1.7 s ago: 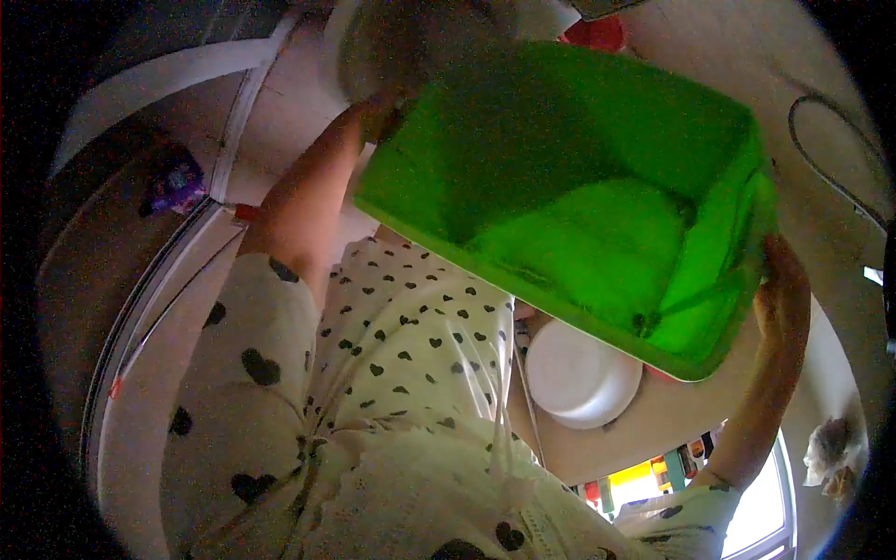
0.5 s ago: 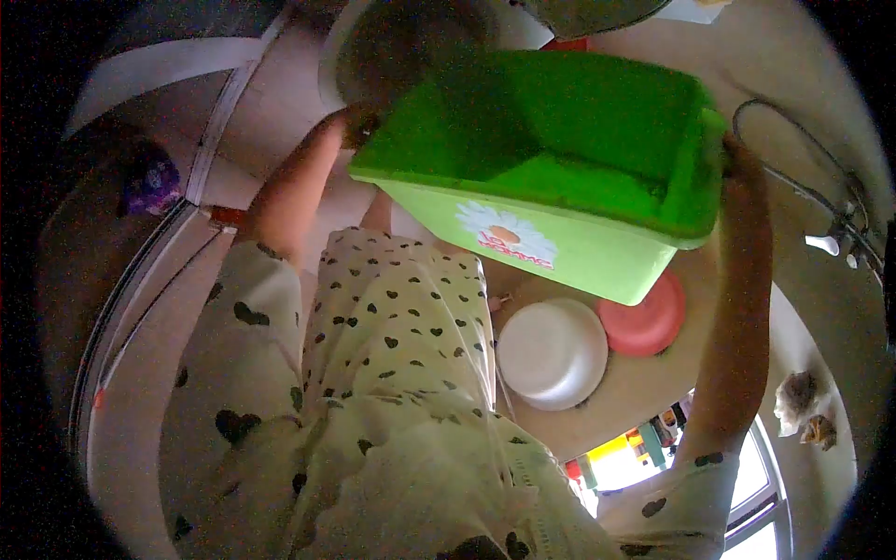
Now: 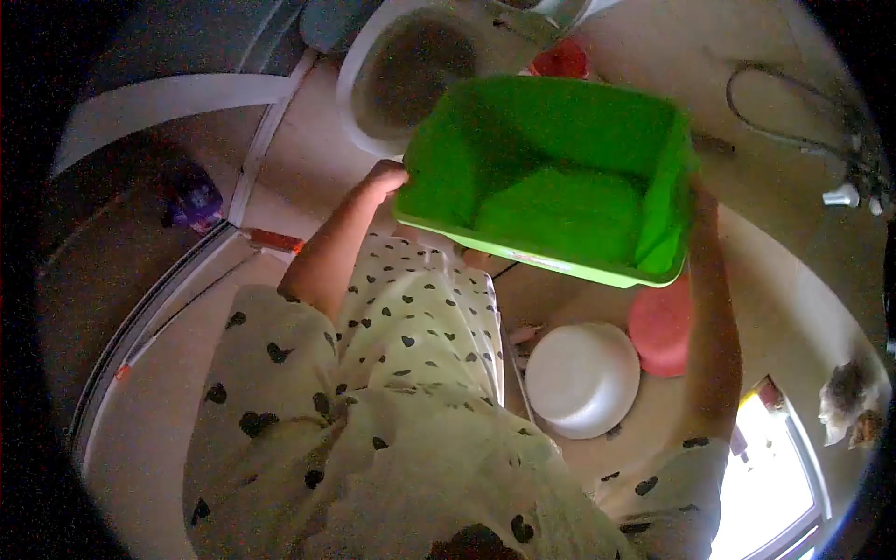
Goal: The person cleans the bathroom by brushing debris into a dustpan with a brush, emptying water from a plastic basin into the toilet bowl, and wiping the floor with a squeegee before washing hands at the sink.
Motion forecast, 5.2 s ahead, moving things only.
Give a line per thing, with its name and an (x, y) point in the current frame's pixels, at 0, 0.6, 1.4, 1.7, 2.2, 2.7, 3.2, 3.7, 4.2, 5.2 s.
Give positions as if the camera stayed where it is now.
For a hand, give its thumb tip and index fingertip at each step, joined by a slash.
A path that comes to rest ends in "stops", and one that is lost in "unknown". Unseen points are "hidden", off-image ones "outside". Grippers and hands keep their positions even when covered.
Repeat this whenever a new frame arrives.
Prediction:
green plastic basin: (549, 182) (533, 199) (551, 180) (533, 201) (549, 216) (551, 219) (556, 218) (551, 207) (565, 209) (635, 240)
left hand: (411, 178)/(411, 177) (406, 180)/(409, 158) (406, 163)/(405, 161) (400, 178)/(397, 174) (415, 157)/(410, 157) (414, 143)/(412, 144) (417, 144)/(415, 145) (416, 158)/(413, 159) (443, 169)/(439, 158) (470, 170)/(461, 138)
right hand: (680, 174)/(681, 185) (647, 262)/(630, 263) (693, 197)/(683, 197) (674, 199)/(667, 198) (704, 190)/(700, 163) (721, 182)/(722, 158) (722, 182)/(721, 153) (707, 176)/(714, 154) (679, 250)/(676, 245) (620, 296)/(610, 298)

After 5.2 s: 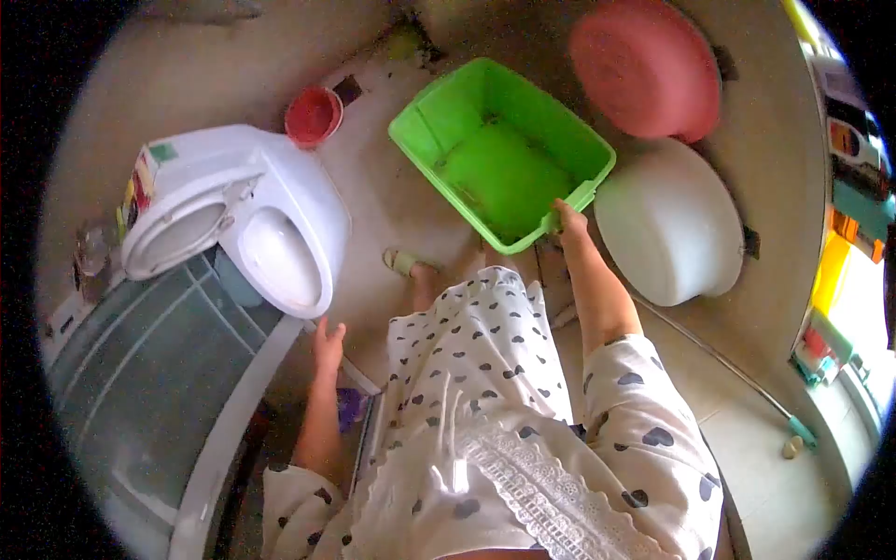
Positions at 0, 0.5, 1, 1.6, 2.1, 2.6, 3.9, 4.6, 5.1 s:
green plastic basin: (500, 154) (517, 101) (512, 66) (490, 151) stops
left hand: (341, 326)/(325, 316) (362, 339)/(347, 323) (380, 370)/(365, 352) (365, 343)/(356, 327) (324, 360)/(323, 352) (340, 427)/(345, 430) (342, 452)/(347, 450) (361, 426)/(361, 422) (356, 414)/(356, 411)
right hand: (555, 199)/(557, 207) (553, 164)/(557, 165) (585, 121)/(577, 118) (569, 194)/(562, 197) (567, 327)/(564, 327) (522, 321)/(521, 315) (537, 334)/(539, 344) (548, 333)/(554, 336) (531, 321)/(533, 325)

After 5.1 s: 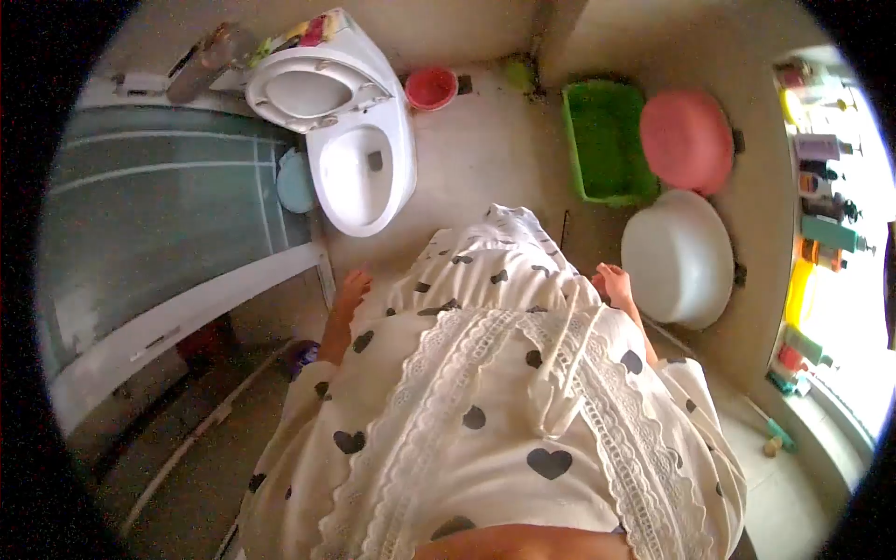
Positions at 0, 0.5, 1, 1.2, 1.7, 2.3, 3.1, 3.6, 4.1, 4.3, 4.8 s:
long metal squeegee with teal grip: (693, 356) (693, 356) (693, 356) (693, 356) (736, 320) (723, 260) (502, 174) (469, 184) (481, 201) (466, 199) (474, 120)
left hand: (368, 276)/(367, 275) (370, 246)/(371, 241) (376, 223)/(375, 217) (369, 212)/(369, 207) (407, 203)/(404, 194) (401, 207)/(401, 196) (388, 220)/(386, 208) (444, 187)/(442, 178) (475, 173)/(476, 183) (453, 175)/(455, 181) (526, 111)/(527, 110)
right hand: (600, 265)/(598, 271) (631, 290)/(627, 296) (636, 307)/(635, 311) (684, 304)/(687, 316) (746, 320)/(739, 327) (749, 274)/(743, 276) (773, 189)/(749, 227) (692, 166)/(679, 195) (601, 216)/(595, 217) (542, 220)/(552, 223) (685, 129)/(677, 141)

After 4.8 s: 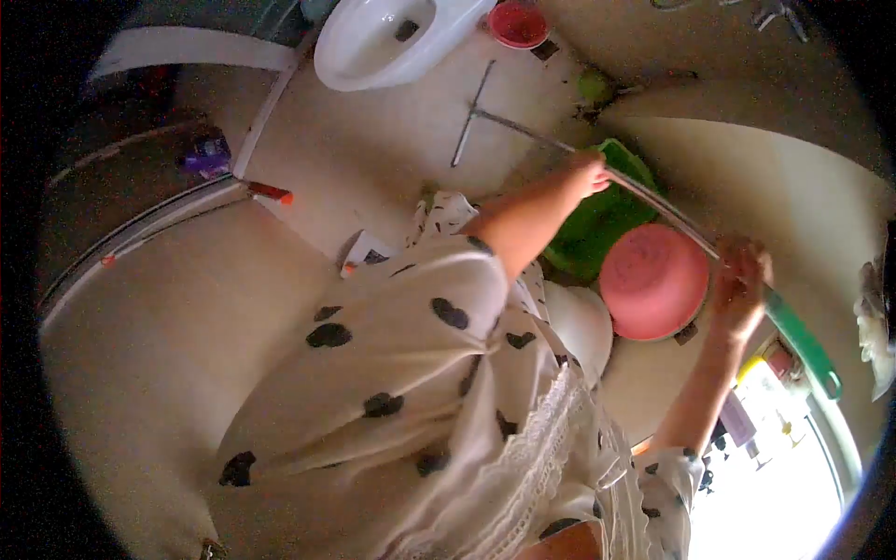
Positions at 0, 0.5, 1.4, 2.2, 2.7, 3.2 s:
long metal squeegee with teal grip: (616, 176) (651, 180) (604, 174) (589, 176) (590, 244) (599, 301)
left hand: (598, 160)/(598, 159) (649, 165)/(647, 169) (593, 155)/(592, 156) (578, 155)/(576, 165) (587, 221)/(587, 232) (599, 273)/(594, 280)
right hand: (754, 259)/(745, 264) (782, 322)/(772, 320) (729, 261)/(731, 285) (703, 256)/(708, 283) (702, 385)/(701, 391) (682, 444)/(692, 424)

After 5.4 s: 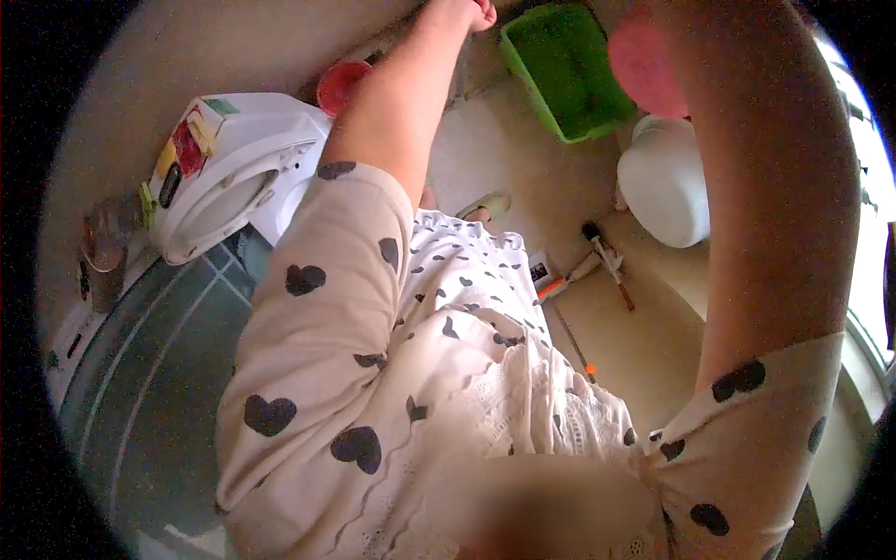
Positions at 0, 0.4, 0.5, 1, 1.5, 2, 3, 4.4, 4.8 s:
long metal squeegee with teal grip: hidden (491, 7) (551, 45) (572, 196) (571, 235) (570, 169) (593, 176) (572, 212) (645, 257)

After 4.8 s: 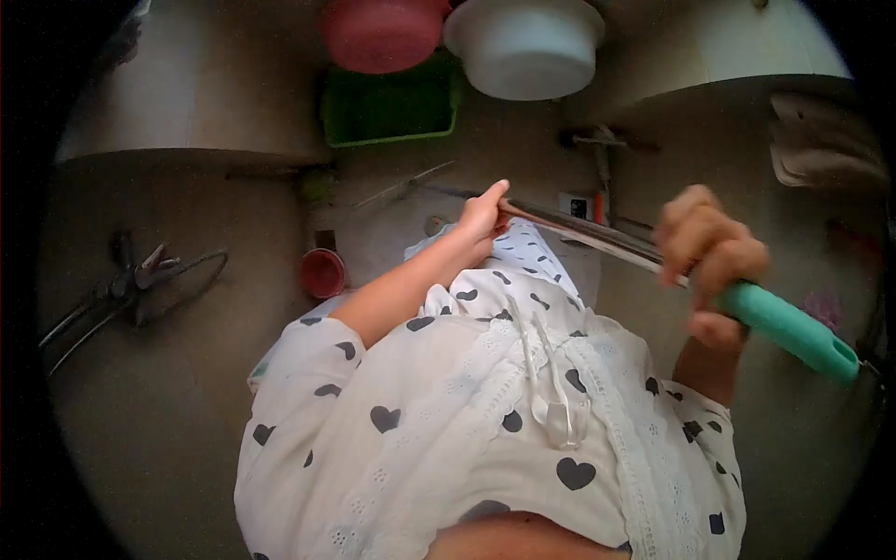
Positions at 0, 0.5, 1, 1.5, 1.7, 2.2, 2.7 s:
long metal squeegee with teal grip: (539, 214) (710, 181) (729, 146) (728, 162) (719, 199) hidden hidden
left hand: (504, 185)/(504, 206) (439, 180)/(441, 184) (372, 217)/(374, 224) (374, 233)/(377, 239) (386, 282)/(389, 287) (444, 310)/(440, 307) (412, 334)/(417, 334)
right hand: (702, 332)/(715, 295) (802, 188)/(795, 213) (803, 132)/(800, 143) (811, 179)/(811, 172) (801, 211)/(806, 208) (627, 240)/(625, 230) (601, 200)/(596, 196)

